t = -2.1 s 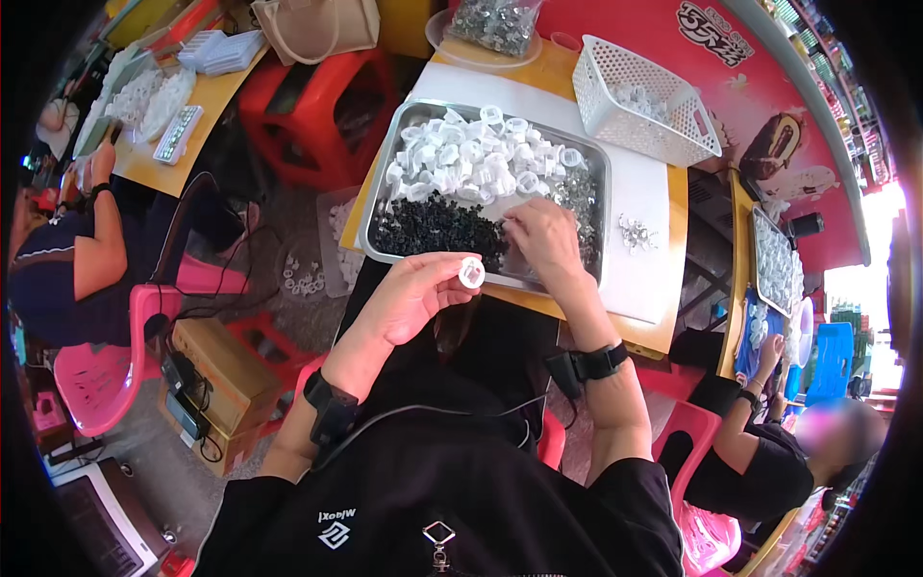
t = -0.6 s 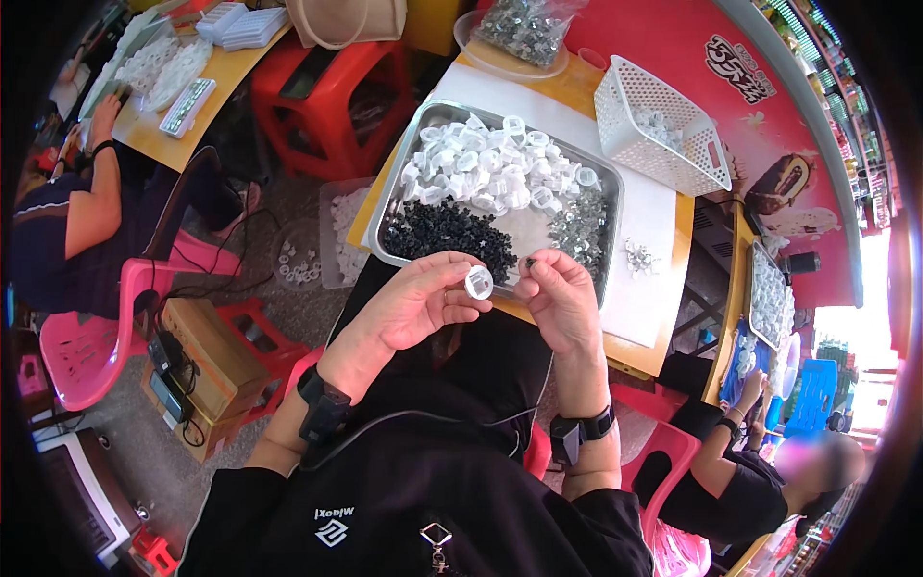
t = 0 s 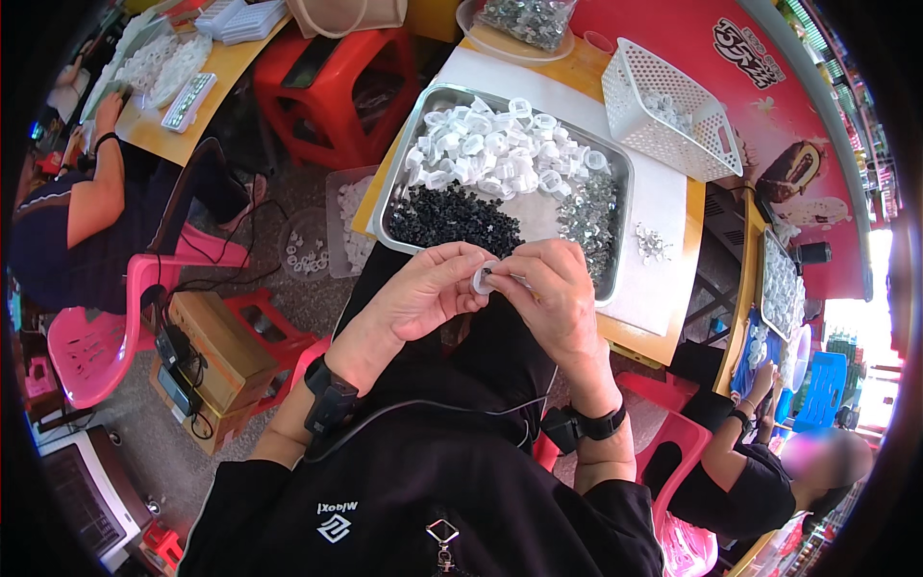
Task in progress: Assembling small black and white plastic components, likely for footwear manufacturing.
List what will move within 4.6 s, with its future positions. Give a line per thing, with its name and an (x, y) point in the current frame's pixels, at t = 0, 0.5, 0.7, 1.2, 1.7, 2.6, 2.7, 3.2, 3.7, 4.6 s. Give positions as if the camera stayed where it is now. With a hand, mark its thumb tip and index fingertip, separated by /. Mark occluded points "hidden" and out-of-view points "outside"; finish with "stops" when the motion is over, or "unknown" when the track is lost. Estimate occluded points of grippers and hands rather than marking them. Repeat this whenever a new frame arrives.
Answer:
white round plastic housing: (482, 281) (479, 281) (489, 275) (494, 262) (499, 272) (465, 283) (466, 284) (481, 271) (498, 270) hidden
small black plastic insert: (487, 271) (485, 273) (492, 270) (497, 252) (503, 266) hidden hidden hidden hidden hidden
left hand: (471, 249)/(489, 257) (473, 253)/(487, 260) (476, 255)/(489, 251) (487, 264)/(494, 250) (485, 253)/(498, 249) (455, 239)/(479, 278) (455, 240)/(480, 280) (464, 243)/(486, 249) (483, 275)/(483, 265) (449, 240)/(456, 229)
right hand: (498, 278)/(504, 267) (489, 281)/(493, 263) (495, 268)/(495, 257) (503, 262)/(511, 255) (507, 268)/(511, 266) (476, 288)/(474, 273) (477, 287)/(476, 273) (493, 272)/(501, 263) (507, 284)/(517, 280) (650, 146)/(648, 144)

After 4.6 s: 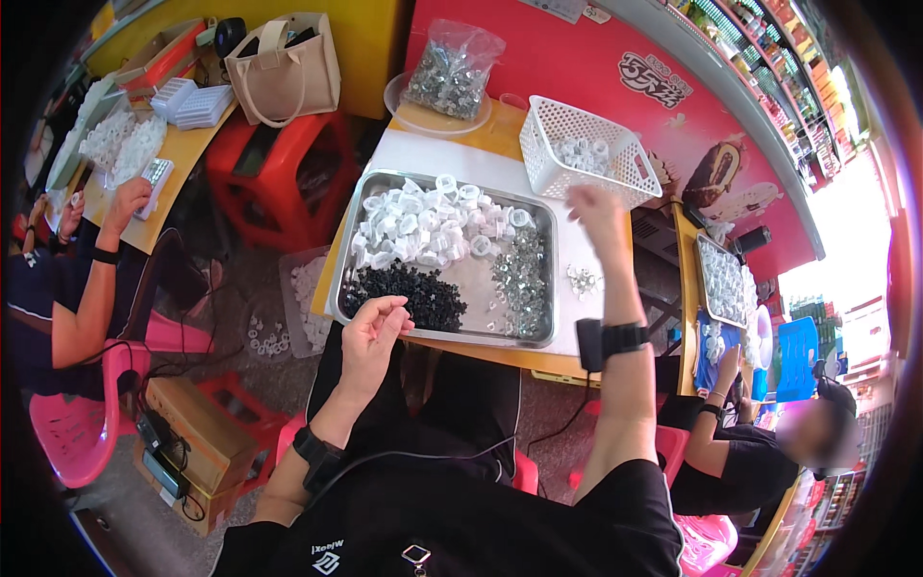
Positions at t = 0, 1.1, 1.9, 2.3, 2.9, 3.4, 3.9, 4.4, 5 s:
white round plastic housing: (519, 218) (452, 311) (423, 317) (418, 318) (422, 319) (423, 317) (426, 315) stops
small silver metal clip: hidden hidden hidden hidden (473, 299) (472, 296) (458, 307) (433, 316) (430, 319)
left hand: (401, 311)/(406, 300) (427, 312)/(439, 290) (407, 308)/(420, 297) (401, 308)/(417, 297) (404, 309)/(420, 302) (403, 308)/(419, 301) (406, 305)/(421, 302) (410, 308)/(423, 302) (416, 313)/(426, 309)
right hand: (572, 193)/(570, 191) (468, 312)/(470, 303) (523, 294)/(525, 286) (503, 302)/(501, 300) (485, 292)/(477, 289) (482, 295)/(477, 288) (465, 303)/(458, 298) (441, 324)/(442, 312) (440, 338)/(436, 322)

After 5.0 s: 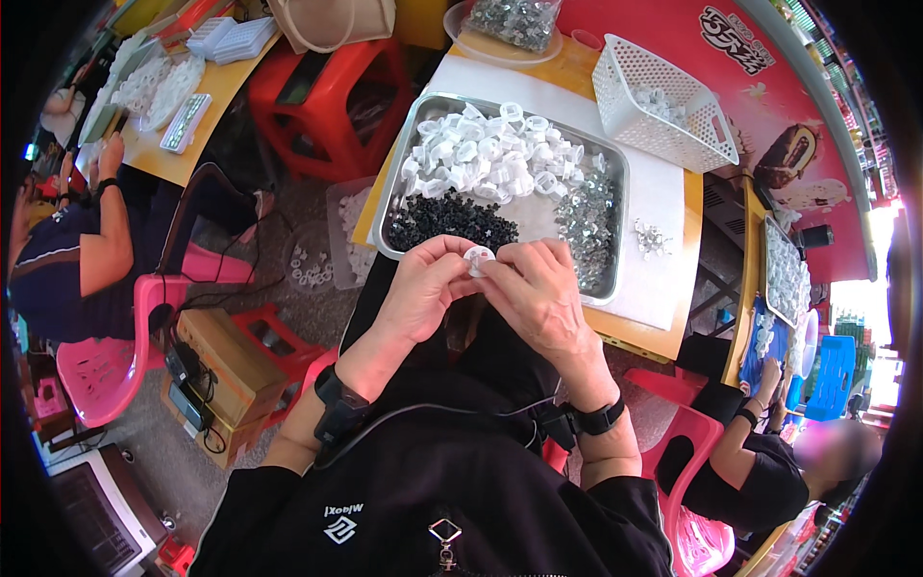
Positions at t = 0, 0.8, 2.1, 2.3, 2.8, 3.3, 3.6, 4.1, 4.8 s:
white round plastic housing: (479, 261) (489, 268) (469, 265) (465, 266) (472, 270) (479, 284) (480, 289) (477, 288) (488, 284)
small black plastic insert: hidden hidden hidden hidden (526, 240) (487, 274) (483, 278) (477, 277) (488, 274)
left hand: (465, 251)/(476, 248) (473, 262)/(486, 258) (450, 248)/(469, 248) (446, 247)/(466, 247) (451, 249)/(470, 253) (464, 257)/(481, 264) (465, 259)/(479, 269) (463, 263)/(476, 271) (478, 277)/(478, 268)
right hand: (489, 282)/(486, 263) (493, 292)/(491, 272) (535, 244)/(534, 240) (530, 247)/(529, 240) (531, 241)/(532, 237) (499, 278)/(503, 264) (497, 277)/(499, 267) (490, 277)/(491, 267) (497, 277)/(501, 271)

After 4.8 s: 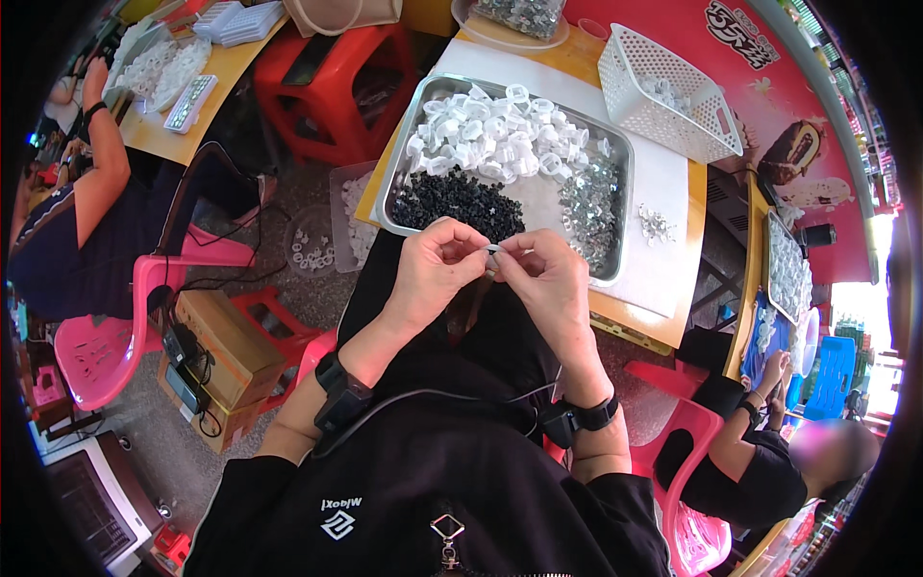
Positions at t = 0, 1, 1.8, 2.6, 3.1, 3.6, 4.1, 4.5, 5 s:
white round plastic housing: (492, 261) (463, 263) (455, 260) (505, 249) (506, 248) hidden hidden hidden hidden
small black plastic insert: (492, 251) (465, 260) (458, 257) hidden hidden hidden hidden hidden hidden
white round plastic housing: (549, 164) (549, 164) (549, 164) (549, 164) (549, 164) (549, 164) (555, 168) (511, 224) (490, 221)
left hand: (481, 254)/(482, 245) (437, 211)/(475, 251) (429, 210)/(460, 253) (486, 257)/(486, 242) (493, 260)/(491, 246) (440, 215)/(453, 214) (452, 218)/(461, 217) (495, 228)/(508, 209) (471, 217)/(486, 206)
right hand: (501, 254)/(505, 248) (477, 265)/(477, 253) (467, 264)/(468, 256) (511, 262)/(522, 253) (520, 259)/(529, 249) (647, 127)/(652, 116) (561, 172)/(567, 168) (532, 224)/(533, 212) (566, 244)/(564, 237)

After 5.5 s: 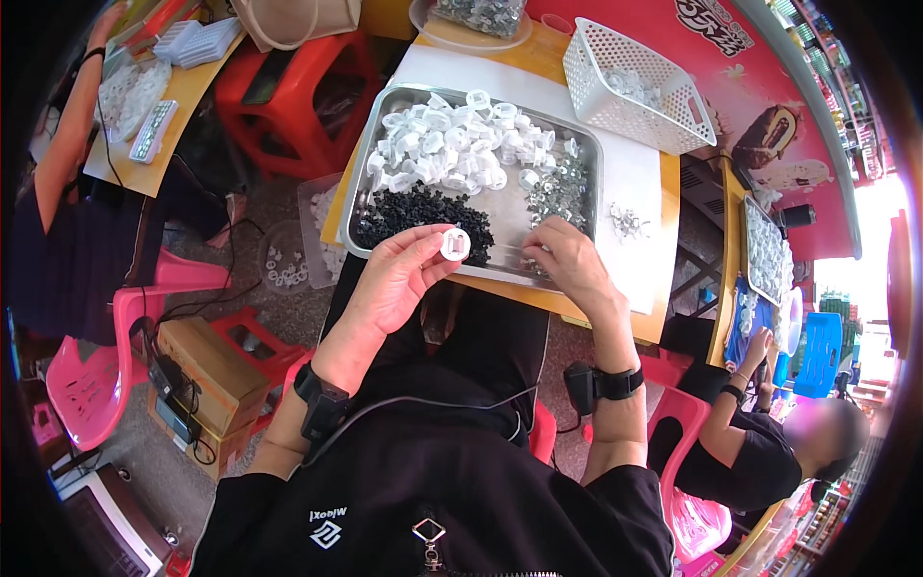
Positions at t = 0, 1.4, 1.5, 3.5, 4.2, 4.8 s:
white round plastic housing: (454, 244) (482, 254) (481, 253) (474, 273) (476, 280) (453, 261)
left hand: (432, 236)/(447, 226) (458, 240)/(474, 235) (458, 240)/(475, 235) (463, 259)/(475, 257) (459, 274)/(476, 261) (437, 258)/(454, 246)
right hand: (532, 249)/(533, 245) (502, 257)/(498, 247) (503, 256)/(499, 246) (477, 285)/(477, 264) (477, 301)/(476, 277) (500, 222)/(498, 213)

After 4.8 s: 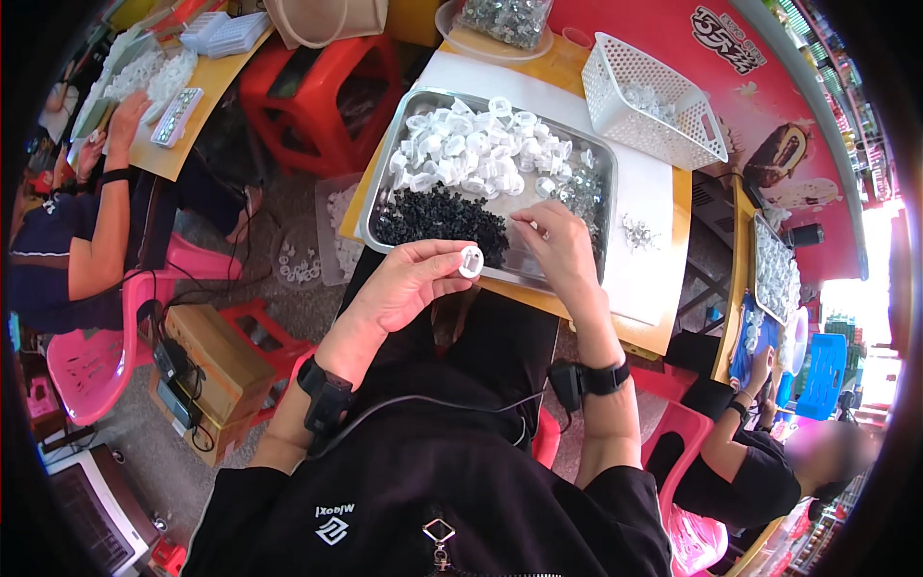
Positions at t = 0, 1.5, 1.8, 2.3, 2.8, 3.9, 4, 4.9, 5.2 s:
white round plastic housing: (470, 261) (466, 267) (467, 269) (470, 279) (477, 269) (476, 262) (469, 262) (451, 261) (470, 259)
left hand: (454, 258)/(471, 248) (451, 239)/(464, 253) (455, 242)/(466, 256) (461, 247)/(468, 266) (463, 245)/(479, 253) (460, 239)/(475, 249) (450, 231)/(478, 255) (427, 224)/(462, 260) (451, 242)/(471, 242)
right hand: (517, 227)/(515, 219) (486, 258)/(487, 248) (488, 264)/(487, 254) (491, 269)/(489, 262) (485, 260)/(487, 253) (486, 257)/(490, 258) (481, 261)/(483, 259) (462, 271)/(465, 260) (480, 258)/(480, 255)

